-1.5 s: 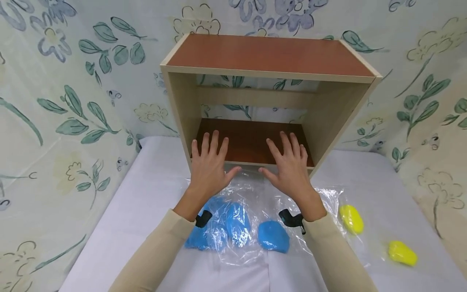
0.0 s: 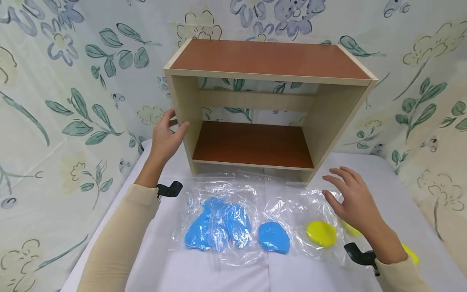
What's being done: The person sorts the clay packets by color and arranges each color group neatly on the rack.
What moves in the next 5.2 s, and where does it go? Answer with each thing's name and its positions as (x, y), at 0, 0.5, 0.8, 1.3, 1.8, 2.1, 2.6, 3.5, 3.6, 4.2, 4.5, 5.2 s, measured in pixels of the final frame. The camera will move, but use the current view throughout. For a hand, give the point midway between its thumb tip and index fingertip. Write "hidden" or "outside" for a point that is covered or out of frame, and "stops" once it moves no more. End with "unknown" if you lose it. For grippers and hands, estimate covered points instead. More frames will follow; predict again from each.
yellow clay packet in clear bag: (411, 255) (411, 255) (411, 255) (411, 255) (411, 255) (411, 255) (411, 255) (403, 248) (403, 248) (397, 237) (392, 230) (386, 219)
right hand: (328, 188) (347, 190) (359, 195) (377, 205) (393, 220) (391, 226) (397, 232) (405, 255) (405, 254) (399, 240) (393, 231) (387, 220)

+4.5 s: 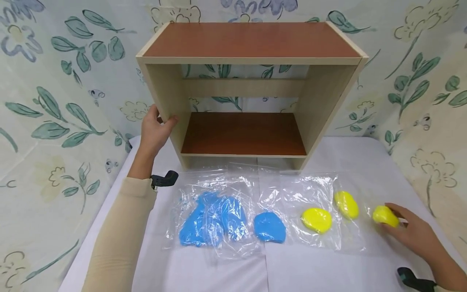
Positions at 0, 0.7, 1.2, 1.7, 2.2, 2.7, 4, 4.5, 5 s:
yellow clay packet in clear bag: (386, 217) (379, 206) (388, 192) (388, 180) (397, 166) (402, 135) (403, 78) (372, 55) (341, 50)
right hand: (387, 215) (381, 203) (389, 188) (391, 177) (400, 162) (405, 129) (406, 71) (375, 49) (345, 44)

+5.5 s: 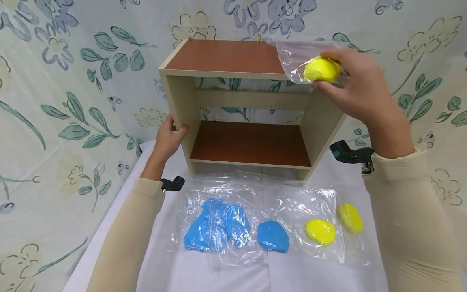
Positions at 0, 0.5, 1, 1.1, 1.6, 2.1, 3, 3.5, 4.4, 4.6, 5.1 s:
yellow clay packet in clear bag: (322, 70) (294, 68) (257, 66) (249, 65) (209, 65) (181, 62) (175, 62) stops
right hand: (323, 65) (296, 63) (261, 64) (253, 64) (216, 63) (190, 60) (208, 69) (266, 111) (322, 192) (324, 212) (324, 229)

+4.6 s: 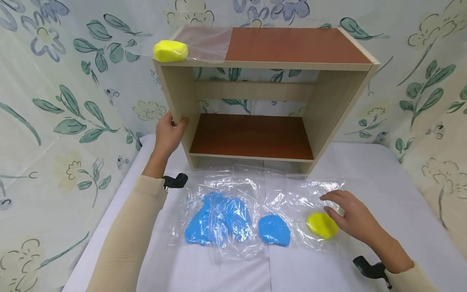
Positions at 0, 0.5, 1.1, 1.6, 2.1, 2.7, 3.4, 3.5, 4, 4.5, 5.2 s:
yellow clay packet in clear bag: (356, 211) (356, 211) (351, 210) (349, 210) (356, 209) (359, 207) (408, 197) (406, 196) (370, 187) (348, 190) (316, 195)
right hand: (327, 207) (327, 224) (361, 212) (352, 214) (362, 211) (363, 210) (416, 198) (413, 196) (375, 189) (352, 192) (321, 195)

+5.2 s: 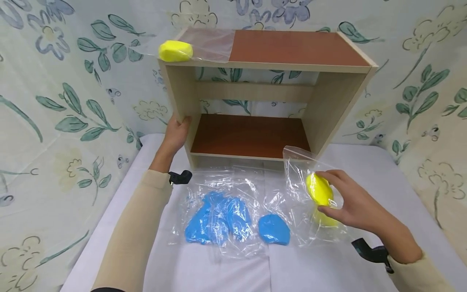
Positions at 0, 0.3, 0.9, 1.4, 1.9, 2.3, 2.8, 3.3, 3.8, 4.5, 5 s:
yellow clay packet in clear bag: (320, 189) (309, 184) (293, 163) (278, 141) (274, 107) (279, 69) (271, 39) (258, 47) (251, 44) (245, 40) (245, 39)
right hand: (321, 194) (311, 189) (296, 169) (283, 148) (280, 111) (283, 72) (275, 38) (265, 43) (265, 39) (262, 37) (305, 67)

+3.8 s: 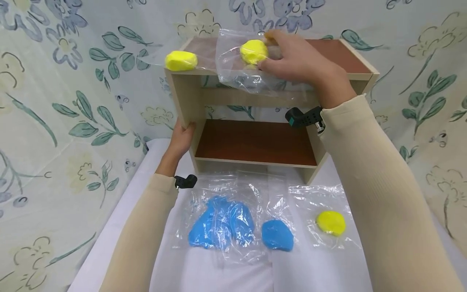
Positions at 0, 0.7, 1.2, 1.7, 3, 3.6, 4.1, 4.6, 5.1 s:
right hand: (266, 47) (264, 46) (305, 75) (308, 152) (327, 225) (335, 224) stops

